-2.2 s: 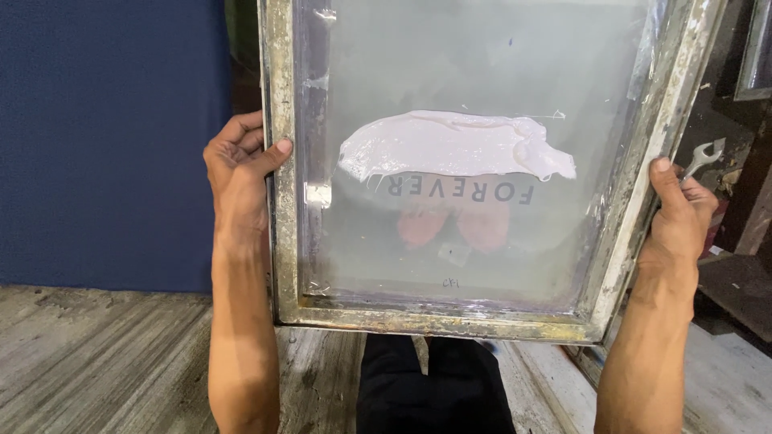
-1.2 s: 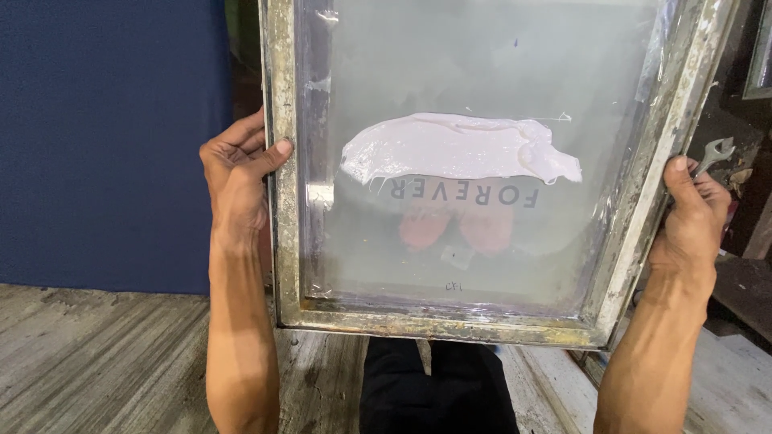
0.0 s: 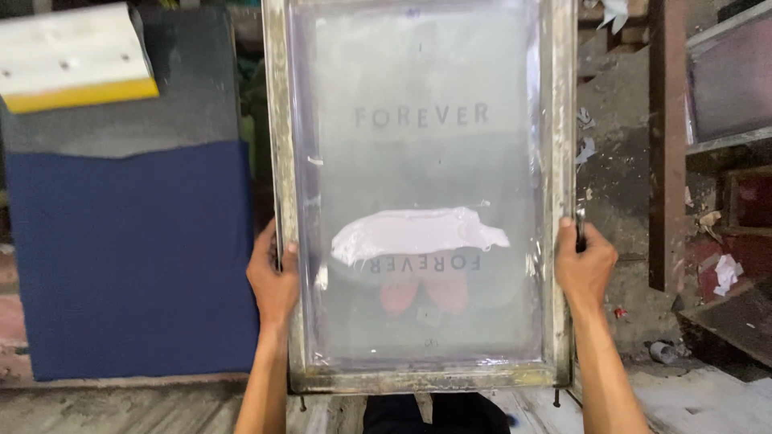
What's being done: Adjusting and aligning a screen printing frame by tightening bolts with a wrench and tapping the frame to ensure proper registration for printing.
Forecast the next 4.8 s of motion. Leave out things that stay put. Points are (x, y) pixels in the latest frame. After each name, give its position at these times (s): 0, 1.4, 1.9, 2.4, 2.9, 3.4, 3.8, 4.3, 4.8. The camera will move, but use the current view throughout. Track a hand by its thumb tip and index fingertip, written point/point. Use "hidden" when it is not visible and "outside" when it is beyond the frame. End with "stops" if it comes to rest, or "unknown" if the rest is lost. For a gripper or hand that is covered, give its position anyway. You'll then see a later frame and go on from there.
screen printing frame with FOREVER stencil and white ink: (422, 187) (425, 182) (425, 168) (428, 142) (428, 144) (424, 160) (421, 145) (424, 142) (423, 148)
silver open-end wrench: (580, 229) (585, 165) (462, 21) outside (423, 10) outside outside outside outside
left hand: (292, 241)/(277, 215) (335, 89)/(340, 69) outside outside outside outside outside outside outside
right hand: (569, 221)/(564, 245) (580, 166)/(572, 164) (464, 26)/(448, 29) (428, 4)/(410, 6) (419, 19)/(413, 26) outside outside (412, 14)/(393, 16) (448, 1)/(442, 15)

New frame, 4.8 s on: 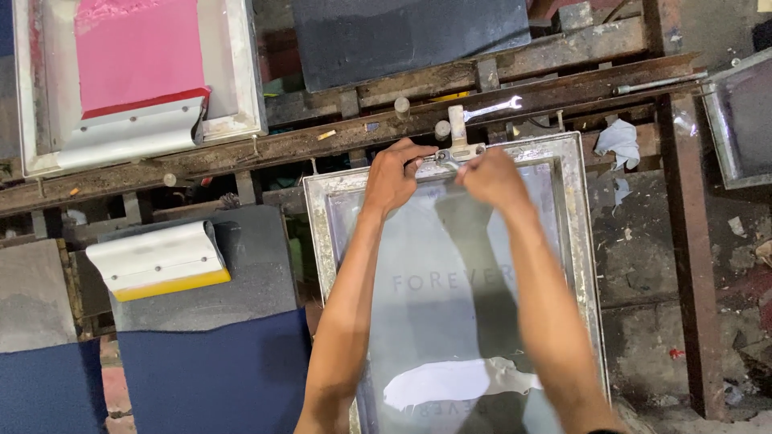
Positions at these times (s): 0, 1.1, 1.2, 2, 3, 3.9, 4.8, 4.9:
silver open-end wrench: (456, 166) (438, 175) (441, 175) (477, 149) (479, 168) (463, 182) (449, 174) (446, 178)
left hand: (420, 159)/(437, 151) (420, 162)/(436, 153) (419, 161)/(437, 150) (446, 159)/(441, 159) (440, 161)/(438, 157) (433, 162)/(439, 154) (426, 153)/(439, 154) (427, 154)/(439, 155)
right hand: (465, 173)/(461, 180) (434, 189)/(418, 189) (441, 190)/(427, 190) (480, 155)/(484, 152) (481, 179)/(464, 186) (469, 198)/(457, 202) (452, 191)/(439, 195) (450, 192)/(436, 196)

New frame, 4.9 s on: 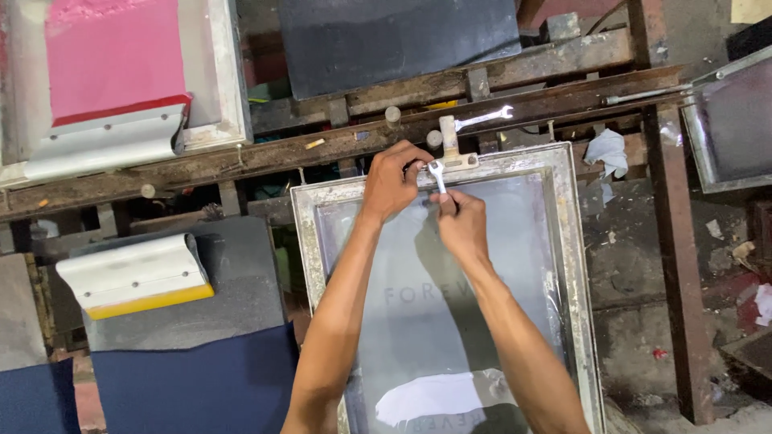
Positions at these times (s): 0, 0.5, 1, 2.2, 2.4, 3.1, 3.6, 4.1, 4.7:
silver open-end wrench: (440, 183) (439, 184) (466, 193) (499, 166) (517, 156) (483, 161) (345, 135) (381, 145) (419, 156)
left hand: (421, 159)/(434, 160) (423, 159)/(433, 159) (415, 158)/(419, 149) (425, 164)/(424, 150) (428, 166)/(425, 155) (417, 160)/(408, 137) (322, 222)/(303, 212) (324, 233)/(298, 218) (321, 231)/(298, 217)
right hand: (445, 197)/(430, 202) (442, 198)/(425, 204) (482, 229)/(485, 209) (506, 193)/(496, 193) (525, 179)/(516, 187) (502, 162)/(493, 173) (390, 134)/(404, 152) (440, 149)/(443, 161) (445, 155)/(444, 157)

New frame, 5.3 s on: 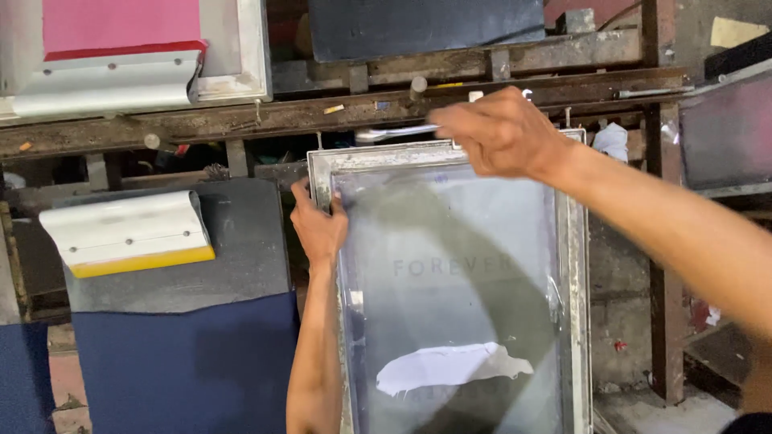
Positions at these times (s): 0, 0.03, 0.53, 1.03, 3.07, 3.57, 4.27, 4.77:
silver open-end wrench: (410, 130) (429, 119) (454, 119) (629, 283) (523, 175) (729, 165) (642, 123) (684, 173)
left hand: (331, 190)/(312, 176) (331, 189)/(312, 176) (330, 191)/(313, 177) (338, 229)/(315, 220) stops
right hand: (484, 106)/(461, 118) (492, 108)/(461, 112) (511, 123)/(505, 126) (628, 297)/(609, 298) (529, 177)/(519, 185) (673, 174)/(637, 179) (617, 155)/(569, 189) (618, 182)/(596, 178)

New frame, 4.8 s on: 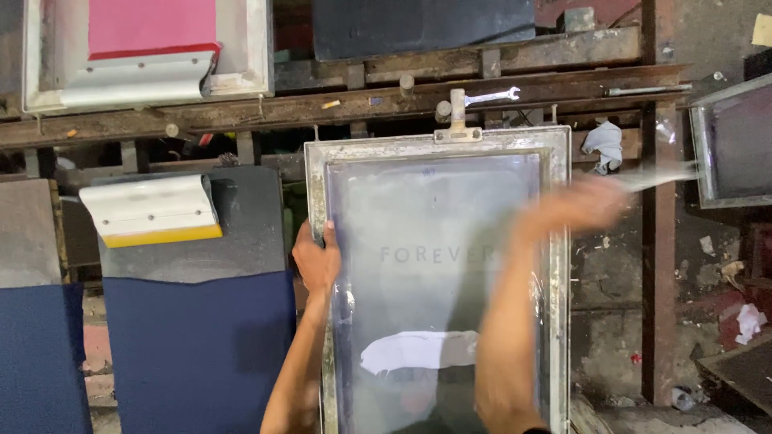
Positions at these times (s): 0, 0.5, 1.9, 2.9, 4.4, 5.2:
screen printing frame with FOREVER stencil and white ink: (439, 306) (436, 323) (438, 309) (439, 303) (440, 322) (441, 324)
silver open-end wrench: (651, 178) (518, 159) (635, 294) (595, 363) (602, 355) (607, 356)
left hand: (327, 225)/(314, 219) (330, 224)/(321, 221) (323, 234)/(307, 221) (330, 334)/(324, 326) (328, 348)/(323, 332) (329, 350)/(325, 332)
right hand: (588, 187)/(570, 182) (496, 193)/(488, 183) (609, 308)/(603, 304) (566, 367)/(580, 381) (570, 353)/(593, 382) (573, 351)/(598, 380)

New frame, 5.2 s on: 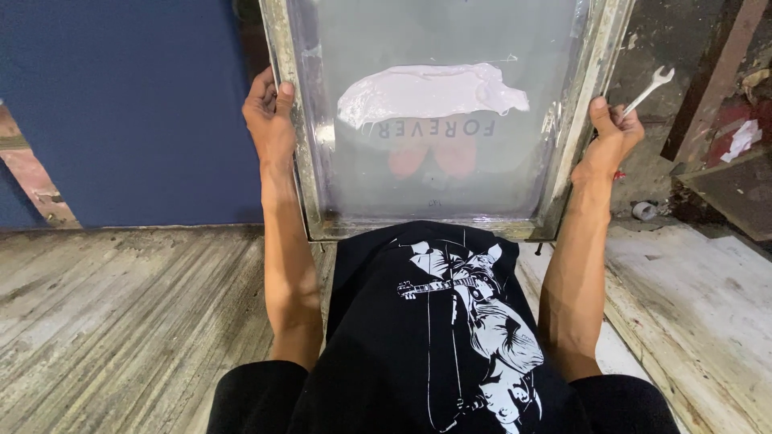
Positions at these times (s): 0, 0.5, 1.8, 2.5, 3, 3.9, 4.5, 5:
screen printing frame with FOREVER stencil and white ink: (439, 54) (442, 28) (435, 46) (435, 64) (437, 59) (437, 52) (434, 56) (441, 17)
silver open-end wrench: (641, 98) (637, 91) (625, 158) (579, 180) (581, 177) (586, 158) (584, 162) (667, 80)
left hand: (287, 80)/(281, 63) (290, 80)/(271, 51) (290, 101)/(265, 78) (298, 173)/(302, 180) (301, 172)/(294, 162) (299, 158)/(292, 140) (303, 157)/(275, 117) (303, 64)/outside
right hand: (597, 98)/(618, 130) (599, 90)/(619, 107) (604, 142)/(600, 144) (573, 169)/(565, 197) (575, 166)/(566, 197) (578, 161)/(568, 179) (581, 157)/(567, 183) (660, 92)/(643, 85)

